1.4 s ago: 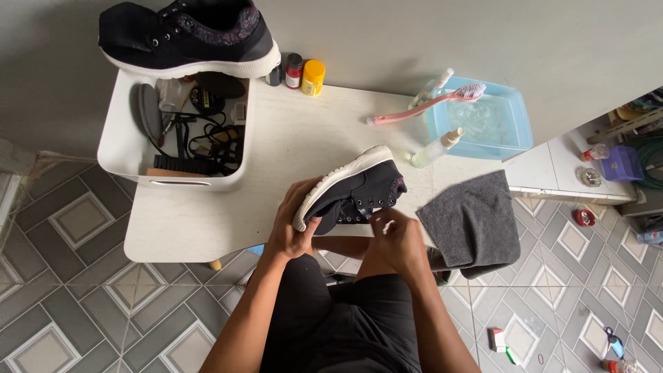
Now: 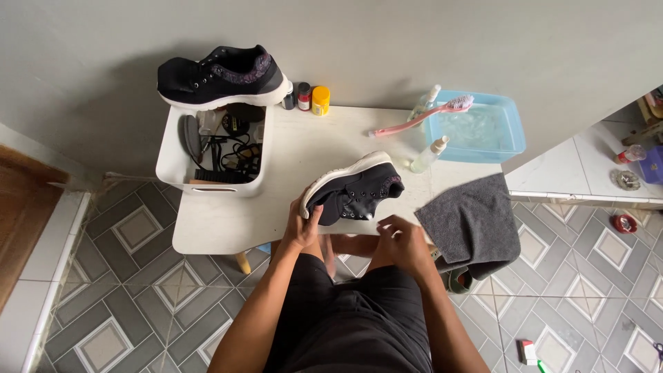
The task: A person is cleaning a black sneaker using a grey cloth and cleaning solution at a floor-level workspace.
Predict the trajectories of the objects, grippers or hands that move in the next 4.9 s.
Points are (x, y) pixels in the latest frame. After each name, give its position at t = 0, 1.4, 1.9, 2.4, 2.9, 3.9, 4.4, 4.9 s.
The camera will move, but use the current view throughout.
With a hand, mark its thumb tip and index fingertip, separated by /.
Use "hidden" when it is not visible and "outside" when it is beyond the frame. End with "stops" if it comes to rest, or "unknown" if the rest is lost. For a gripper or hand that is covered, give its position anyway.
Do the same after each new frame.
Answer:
black sneaker with white sole: (352, 191) (350, 193) (349, 194) (351, 196) (353, 196) (370, 186) stops
small white toothbrush: (376, 222) (369, 237) (376, 232) (399, 226) (402, 216) (403, 217) (403, 218) (402, 208)
left hand: (320, 203)/(326, 184) (320, 210)/(321, 188) (320, 209)/(324, 193) (323, 210)/(327, 193) (324, 212)/(328, 194) (354, 204)/(351, 178) (358, 196)/(355, 174) (357, 193)/(353, 171)
right hand: (383, 231)/(377, 225) (374, 247)/(372, 244) (381, 237)/(376, 235) (405, 233)/(403, 228) (408, 223)/(405, 218) (395, 223)/(395, 225) (395, 223)/(393, 226) (405, 214)/(404, 215)

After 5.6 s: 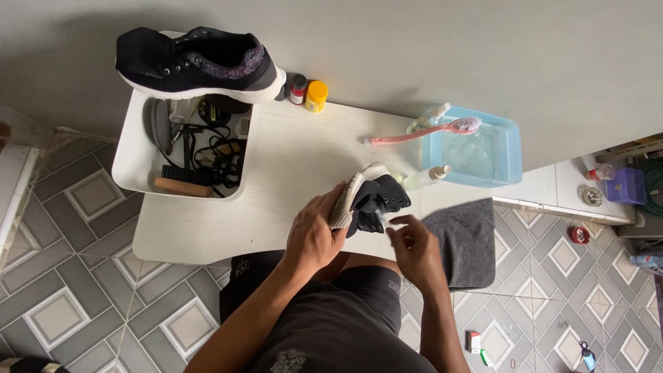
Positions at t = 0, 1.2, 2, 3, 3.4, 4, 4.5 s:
black sneaker with white sole: (370, 200) (365, 200) (363, 201) (361, 202) (361, 201) (355, 199) (355, 200)
small white toothbrush: (386, 223) (411, 228) (385, 230) (373, 228) (375, 236) (391, 231) (392, 232)
left hand: (352, 210)/(346, 183) (346, 215)/(341, 187) (343, 217)/(341, 187) (338, 222)/(338, 192) (336, 222)/(336, 193) (328, 222)/(322, 192) (326, 221)/(322, 194)
right hand: (390, 232)/(391, 225) (416, 229)/(412, 223) (389, 237)/(384, 234) (380, 233)/(374, 237) (386, 243)/(379, 242) (400, 248)/(398, 241) (401, 248)/(400, 243)

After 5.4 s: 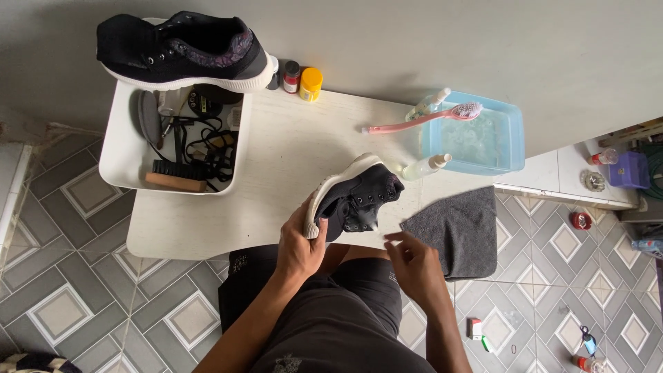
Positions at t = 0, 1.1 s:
right hand: (390, 245)/(385, 248) (389, 261)/(386, 257)

